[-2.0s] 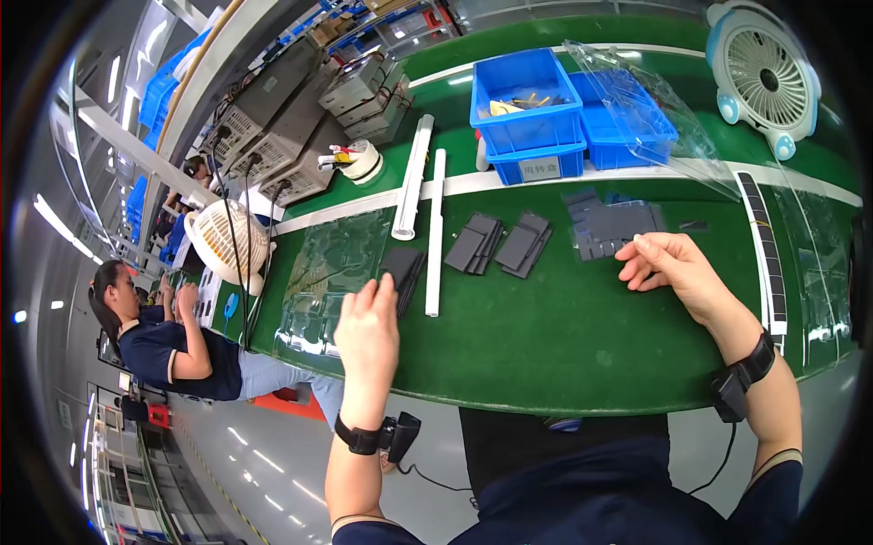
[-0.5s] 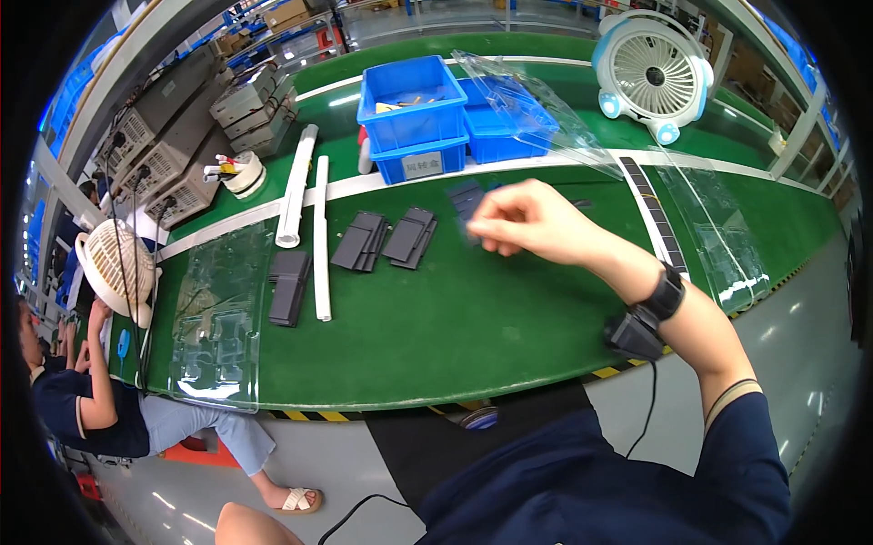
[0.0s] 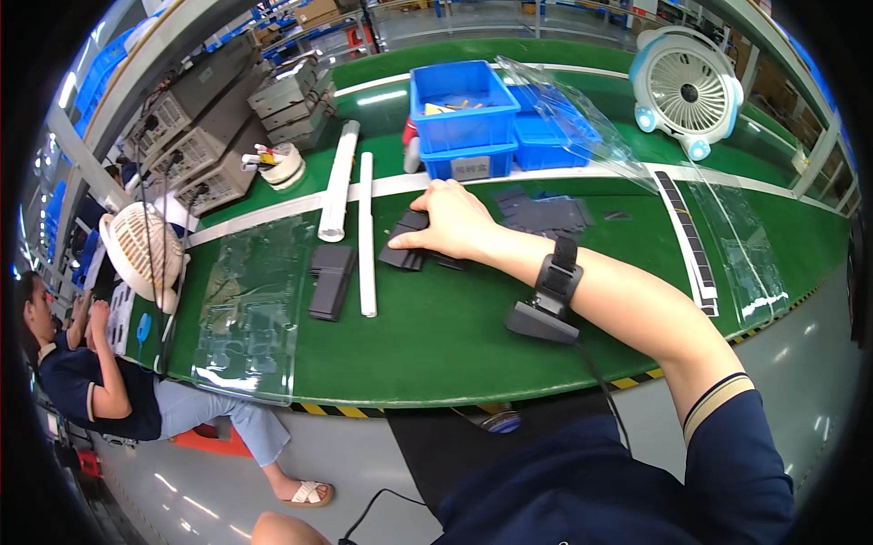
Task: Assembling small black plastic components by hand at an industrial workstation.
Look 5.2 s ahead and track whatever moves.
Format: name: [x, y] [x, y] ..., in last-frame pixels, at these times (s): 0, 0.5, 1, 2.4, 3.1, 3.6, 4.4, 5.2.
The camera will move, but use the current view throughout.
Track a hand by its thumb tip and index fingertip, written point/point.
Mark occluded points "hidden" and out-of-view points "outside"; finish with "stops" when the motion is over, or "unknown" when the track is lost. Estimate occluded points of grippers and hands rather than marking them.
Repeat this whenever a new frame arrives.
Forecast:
black L-shaped battery pack: [405, 238] [420, 248] [526, 296] [513, 270] [532, 311] [533, 298] [534, 313] [546, 356]
left hand: outside [402, 294]/[357, 239] [519, 306]/[513, 286] [503, 289]/[497, 261] [525, 324]/[521, 293] [509, 331]/[517, 284] [525, 296]/[520, 291] [519, 377]/[532, 333]
right hand: [394, 249]/[417, 207] [419, 246]/[424, 222] [542, 270]/[533, 282] [560, 258]/[532, 271] [544, 308]/[538, 305] [545, 294]/[543, 277] [545, 316]/[541, 303] [581, 394]/[566, 362]

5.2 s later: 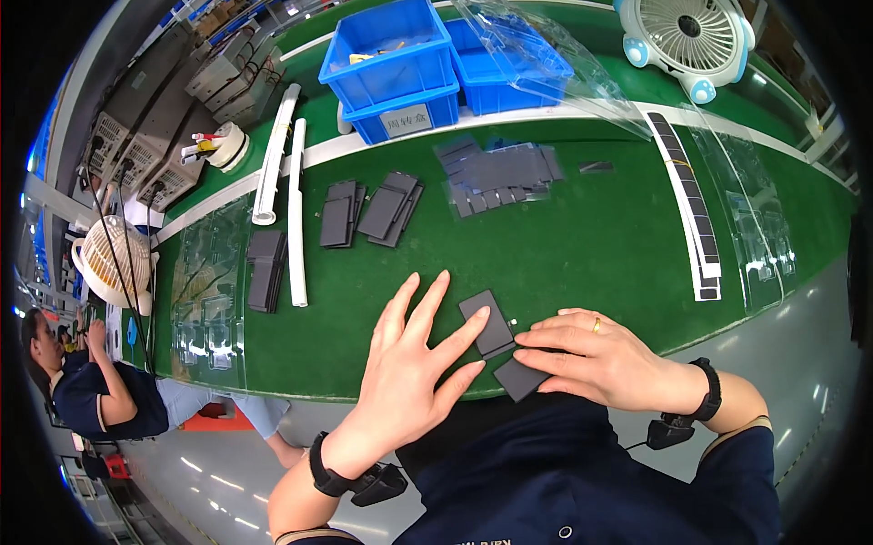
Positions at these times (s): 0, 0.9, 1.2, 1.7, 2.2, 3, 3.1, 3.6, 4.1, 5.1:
black L-shaped battery pack: [499, 346] [483, 331] [485, 340] [534, 367] stops
black L-shaped battery pack: [387, 206] [387, 206] [387, 206] [387, 206] [387, 206] [387, 206] [387, 206] [410, 203] [390, 202] [390, 202]
long white rolled backing sheet: [296, 211] [296, 211] [296, 211] [296, 211] [296, 211] [296, 211] [296, 211] [296, 211] [294, 204] [576, 342]
left hand: [471, 366]/[484, 316] [470, 368]/[487, 322] [471, 374]/[484, 324] [491, 383]/[484, 314] [491, 380]/[473, 308] [393, 252]/[366, 178] [397, 227]/[369, 162] [408, 181]/[391, 141] [295, 206]/[283, 203] [598, 370]/[534, 372]
right hand: [544, 388]/[524, 354] [534, 391]/[503, 352] [536, 388]/[499, 351] [516, 199]/[508, 159] [549, 178]/[550, 154] [545, 181]/[545, 164] [541, 186]/[540, 174] [573, 148]/[571, 144] [547, 170]/[546, 163] [485, 266]/[476, 231]

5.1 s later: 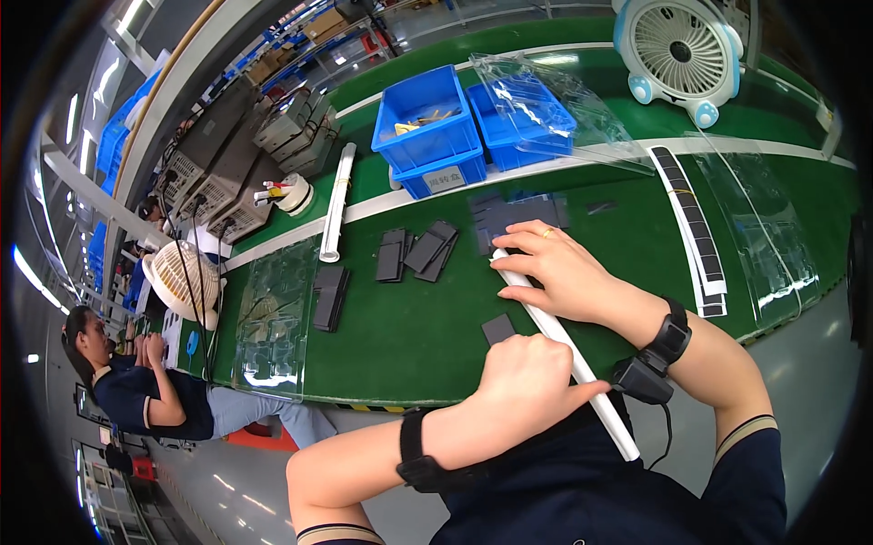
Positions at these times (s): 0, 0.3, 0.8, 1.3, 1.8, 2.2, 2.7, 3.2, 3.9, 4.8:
long white rolled backing sheet: [566, 347] [564, 350] [564, 347] [562, 345] [488, 285] [489, 294] [484, 289] [479, 299] [482, 302] [375, 254]
black adhesive film strip: hidden hidden [535, 309] [547, 348] [502, 277] [518, 281] [500, 279] [495, 289] [494, 293] [588, 247]
left hand: [602, 381]/[544, 383] [579, 361]/[545, 358] [575, 363]/[560, 348] [560, 356]/[559, 338] [470, 322]/[460, 280] [479, 307]/[482, 288] [482, 294]/[485, 273] [480, 304]/[480, 285] [478, 303]/[484, 294] [362, 262]/[369, 252]
right hand: [507, 296]/[499, 268] [502, 294]/[498, 268] [518, 244]/[508, 239] [518, 229]/[510, 229] [531, 277]/[521, 261] [517, 296]/[516, 270] [518, 280]/[509, 269] [515, 284]/[510, 276] [512, 291]/[508, 285] [583, 242]/[579, 224]

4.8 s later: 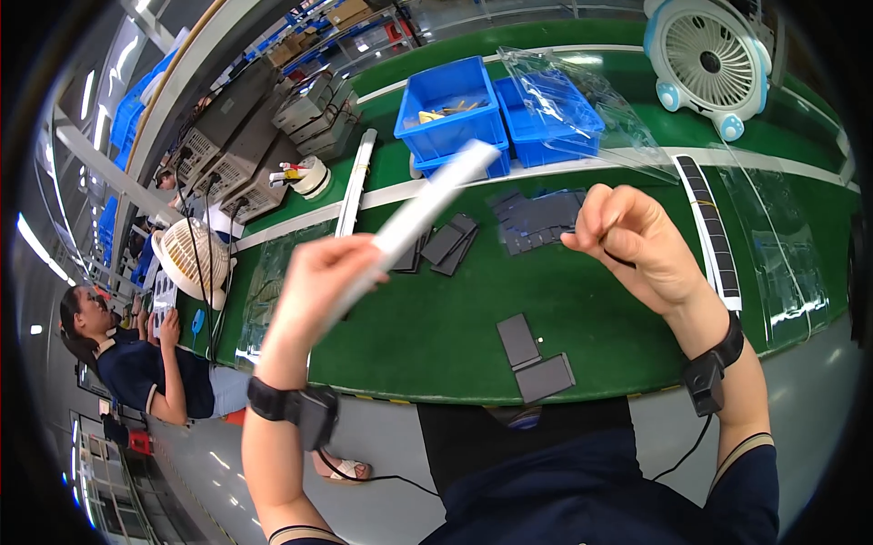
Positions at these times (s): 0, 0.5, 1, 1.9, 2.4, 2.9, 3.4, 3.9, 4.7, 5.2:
black L-shaped battery pack: [532, 361] [532, 361] [529, 363] [529, 361] [528, 351] stops
long white rolled backing sheet: [389, 245] [323, 202] [313, 210] stops
black adhesive film strip: [614, 255] [556, 265] [536, 341] [552, 358] [558, 339] [555, 340] [541, 367] [542, 354] [585, 269] [565, 262]
left hand: [375, 254]/[382, 243] [309, 207]/[296, 186] [533, 401]/[518, 342] [532, 403]/[523, 349] [533, 392]/[517, 338] [533, 387]/[516, 334] stops
right hand: [609, 250]/[606, 231] [560, 275]/[558, 270] [559, 414]/[516, 337] [564, 410]/[538, 369] [562, 395]/[534, 346] [565, 395]/[536, 347] [571, 391]/[521, 372] [561, 391]/[528, 352] [566, 388]/[563, 276] [559, 381]/[557, 264]

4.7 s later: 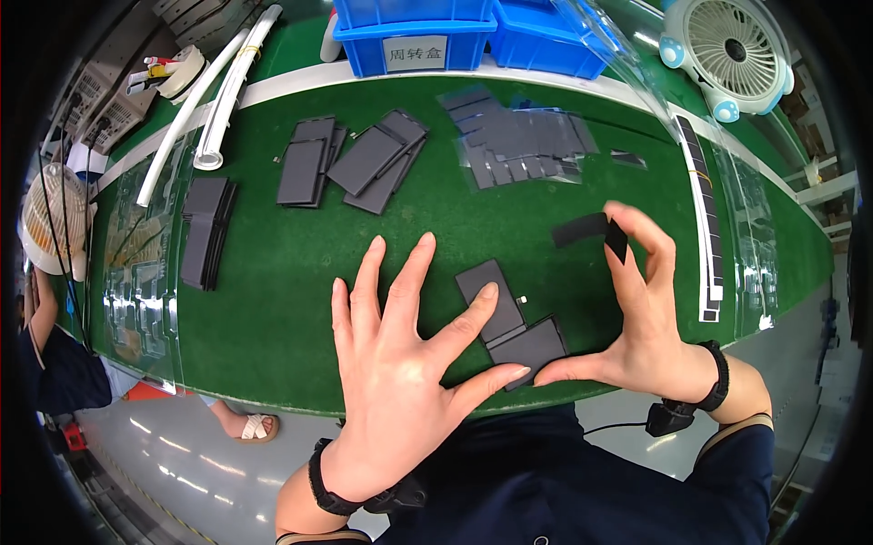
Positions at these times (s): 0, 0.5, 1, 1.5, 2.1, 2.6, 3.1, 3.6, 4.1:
black adhesive film strip: [597, 230] [578, 216] [573, 241] [567, 312] [519, 330] [504, 338] stops
right hand: [544, 378]/[578, 238] [539, 371]/[580, 222] [547, 366]/[575, 239] [580, 322]/[584, 302] [538, 326]/[540, 322] [516, 330]/[525, 329] stops

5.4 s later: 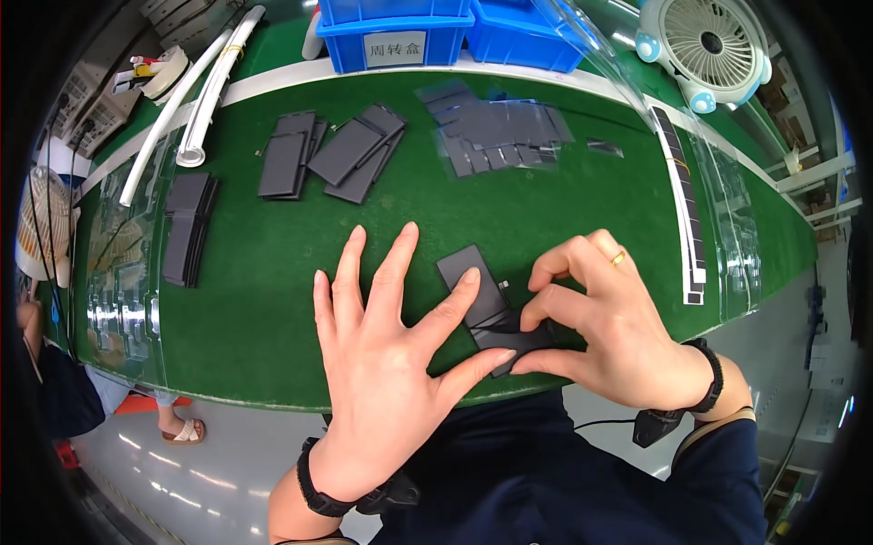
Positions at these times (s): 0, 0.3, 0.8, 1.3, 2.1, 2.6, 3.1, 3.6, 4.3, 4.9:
black adhesive film strip: [511, 338] [495, 334] [493, 324] [503, 338] [493, 324] [499, 340] [490, 328] [497, 324] [522, 337] [541, 346]
right hand: [533, 373]/[537, 332] [526, 332]/[532, 321] [515, 306]/[527, 295] [531, 372]/[540, 337] [520, 302]/[533, 294] [541, 383]/[548, 342] [519, 336]/[545, 320] [528, 306]/[539, 300] [528, 383]/[490, 304] [520, 372]/[495, 303]

